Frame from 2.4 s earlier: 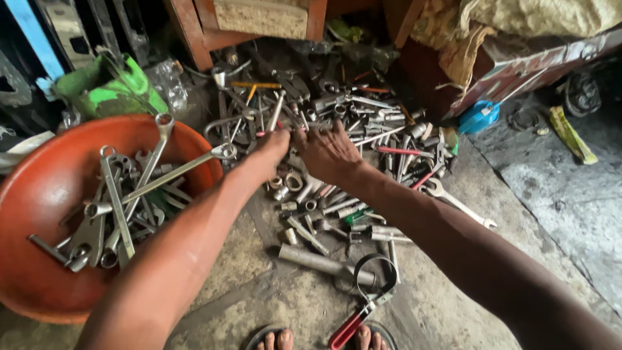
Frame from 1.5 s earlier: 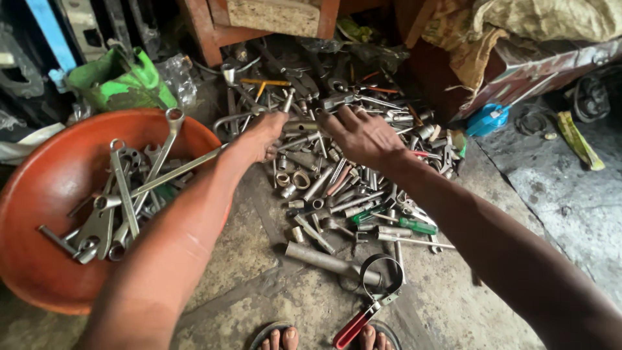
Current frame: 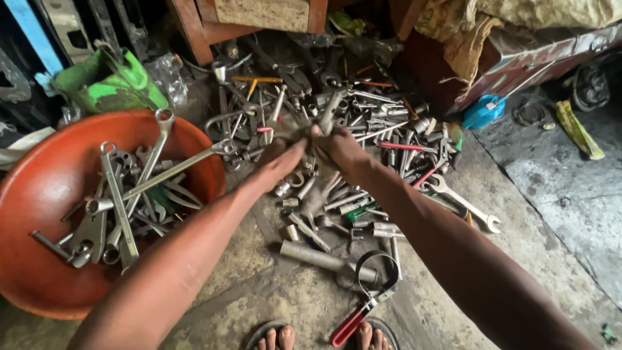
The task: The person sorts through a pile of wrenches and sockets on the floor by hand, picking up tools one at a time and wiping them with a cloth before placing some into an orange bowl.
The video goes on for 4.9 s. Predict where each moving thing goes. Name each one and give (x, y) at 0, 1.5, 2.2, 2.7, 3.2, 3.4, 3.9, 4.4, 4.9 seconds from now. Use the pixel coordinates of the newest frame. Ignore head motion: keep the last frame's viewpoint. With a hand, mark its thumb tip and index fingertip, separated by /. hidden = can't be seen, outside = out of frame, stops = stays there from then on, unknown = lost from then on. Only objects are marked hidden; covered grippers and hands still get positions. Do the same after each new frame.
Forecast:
grey cloth rag: (315, 173) (334, 150) (335, 160) (357, 182) (338, 176) (340, 174) (328, 141) (317, 149) (338, 145)
tubular steel socket spanner: (328, 115) hidden (124, 181) stops
small steel socket: hidden hidden (283, 187) (288, 201) (257, 181) (261, 180) (269, 162) (280, 138) (276, 130)
left hand: (303, 137)/(296, 155) (180, 105)/(163, 117) (283, 185)/(273, 173) (282, 196)/(279, 173) (268, 161)/(268, 170) (278, 165)/(276, 170) (308, 144)/(305, 141) (294, 129)/(295, 123) (281, 129)/(288, 117)
right hand: (317, 134)/(307, 136) (333, 148)/(330, 153) (345, 153)/(341, 144) (357, 174)/(362, 177) (336, 166)/(342, 163) (333, 155)/(332, 155) (340, 108)/(336, 107) (340, 118)/(321, 125) (341, 121)/(323, 134)

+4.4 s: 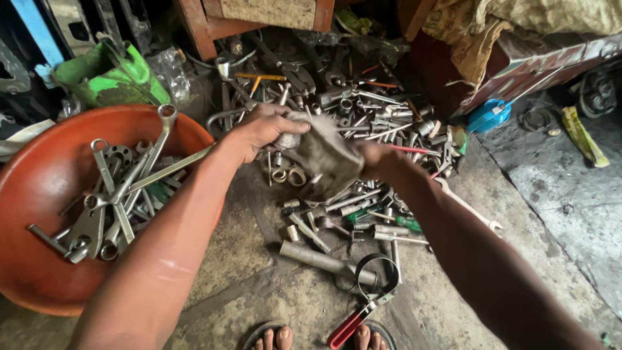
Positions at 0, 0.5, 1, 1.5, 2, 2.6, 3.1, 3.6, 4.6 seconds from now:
grey cloth rag: (324, 153) (344, 148) (325, 164) (315, 151) (325, 155) (321, 151) (346, 125) (350, 139) (312, 171)
small steel socket: (287, 140) (282, 132) (279, 127) (288, 142) (306, 136) (287, 142) (286, 140) (283, 150) (283, 146)
left hand: (301, 131)/(301, 125) (288, 131)/(294, 119) (296, 132)/(289, 127) (288, 148)/(290, 148) (308, 132)/(312, 136) (303, 140)/(298, 128) (282, 133)/(290, 146) (287, 148)/(290, 143) (278, 125)/(285, 123)
right hand: (347, 122)/(328, 129) (348, 125)/(329, 137) (330, 133)/(319, 146) (326, 145)/(313, 143) (336, 128)/(323, 137) (330, 147)/(315, 150) (345, 122)/(343, 124) (374, 121)/(361, 113) (321, 142)/(316, 129)

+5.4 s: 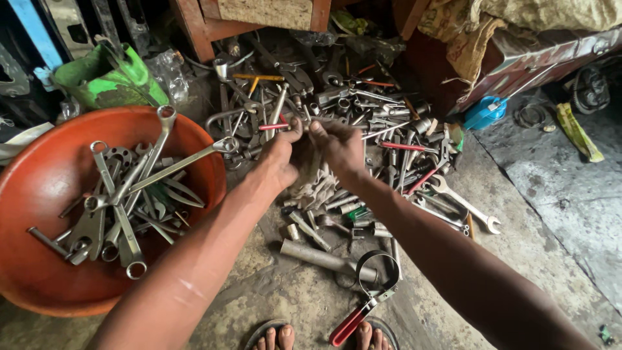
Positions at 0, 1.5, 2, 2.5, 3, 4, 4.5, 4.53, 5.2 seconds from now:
grey cloth rag: (313, 175) (327, 191) (325, 173) (323, 184) (369, 177) (311, 156) (316, 154) (317, 148) (282, 158)
small steel socket: (302, 133) (306, 143) (308, 144) (312, 149) (189, 133) hidden hidden hidden hidden
left hand: (301, 128)/(303, 123) (307, 144)/(308, 144) (303, 144)/(313, 141) (302, 147)/(309, 147) (197, 136)/(198, 135) (289, 131)/(285, 128) (307, 123)/(312, 123) (300, 119)/(309, 123) (260, 128)/(281, 129)
right hand: (313, 129)/(309, 127) (322, 149)/(320, 148) (331, 136)/(324, 132) (326, 136)/(317, 148) (359, 137)/(354, 142) (348, 112)/(350, 103) (324, 106)/(323, 91) (328, 104)/(325, 90) (347, 159)/(331, 149)

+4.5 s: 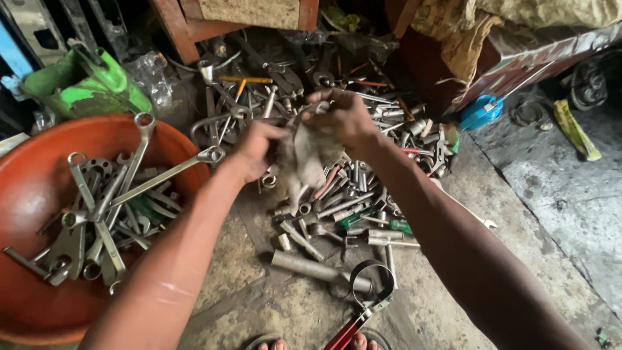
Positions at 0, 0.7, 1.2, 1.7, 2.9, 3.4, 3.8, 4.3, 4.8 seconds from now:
grey cloth rag: (303, 158) (269, 168) (244, 172) (276, 144) (307, 129) (310, 168) (289, 174) (280, 160) (268, 144)
long double-ended ring spanner: hidden hidden hidden (298, 152) (319, 104) (322, 110) (346, 117) (336, 136) (306, 131)
left hand: (285, 129)/(295, 132) (245, 139)/(267, 139) (223, 144)/(243, 144) (267, 132)/(267, 133) (302, 136)/(296, 129) (296, 157)/(295, 150) (280, 161)/(281, 157) (281, 161)/(283, 150) (266, 129)/(274, 127)
right hand: (313, 113)/(310, 99) (337, 165)/(320, 155) (338, 161)/(326, 157) (301, 155)/(299, 151) (306, 155)/(304, 154) (325, 106)/(313, 113) (356, 98)/(341, 106) (358, 116)/(344, 123) (349, 125)/(335, 128)

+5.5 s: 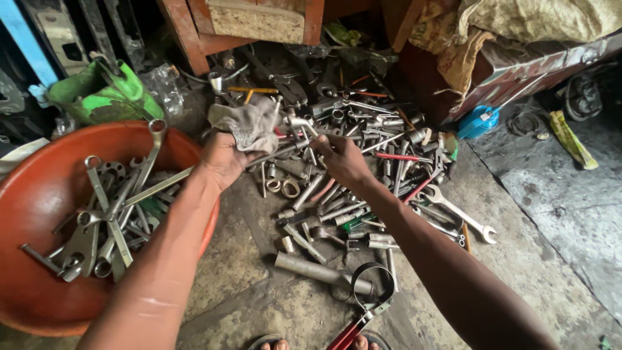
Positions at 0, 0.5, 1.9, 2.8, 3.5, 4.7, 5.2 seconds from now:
grey cloth rag: (248, 123) (260, 135) (273, 169) (253, 167) (278, 203) (265, 134) (271, 151)
long double-ended ring spanner: (309, 136) (299, 146) (300, 174) (299, 181) (140, 210) (118, 265) (118, 265)
left hand: (249, 132)/(260, 123) (273, 150)/(277, 139) (268, 167)/(276, 151) (257, 171)/(257, 163) (262, 164)/(274, 165) (238, 113)/(262, 111) (259, 124)/(279, 129)
right hand: (317, 137)/(312, 148) (306, 154)/(305, 165) (306, 178)/(296, 182) (323, 187)/(316, 193) (240, 159)/(234, 146) (347, 114)/(347, 117) (329, 126)/(324, 125)

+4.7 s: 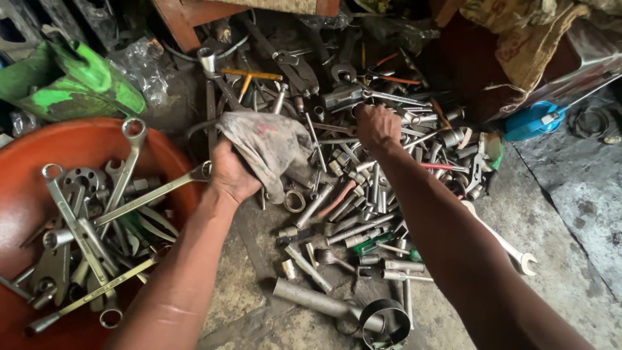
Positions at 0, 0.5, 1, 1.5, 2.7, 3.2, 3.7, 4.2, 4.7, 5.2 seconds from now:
grey cloth rag: (265, 146) (272, 164) (288, 202) (286, 188) (295, 194) (296, 193) (287, 203) (288, 170) (291, 204) (275, 194)
large steel socket: hidden (333, 140) (307, 189) (308, 170) (322, 170) (329, 174) (303, 178) (313, 166) (296, 173) (297, 175)
left hand: (235, 121)/(263, 119) (260, 132)/(283, 139) (278, 159)/(297, 170) (281, 168)/(293, 166) (287, 206)/(292, 183) (295, 205)/(304, 184) (283, 190)/(288, 182) (282, 190)/(288, 170) (277, 179)/(281, 174) (271, 179)/(278, 179)
right hand: (360, 117)/(360, 120) (340, 132)/(334, 131) (311, 195)/(303, 194) (317, 176)/(306, 173) (329, 182)/(316, 156) (339, 185)/(326, 162) (301, 191)/(297, 163) (332, 148)/(313, 156) (311, 169)/(303, 180) (310, 166)/(301, 180)

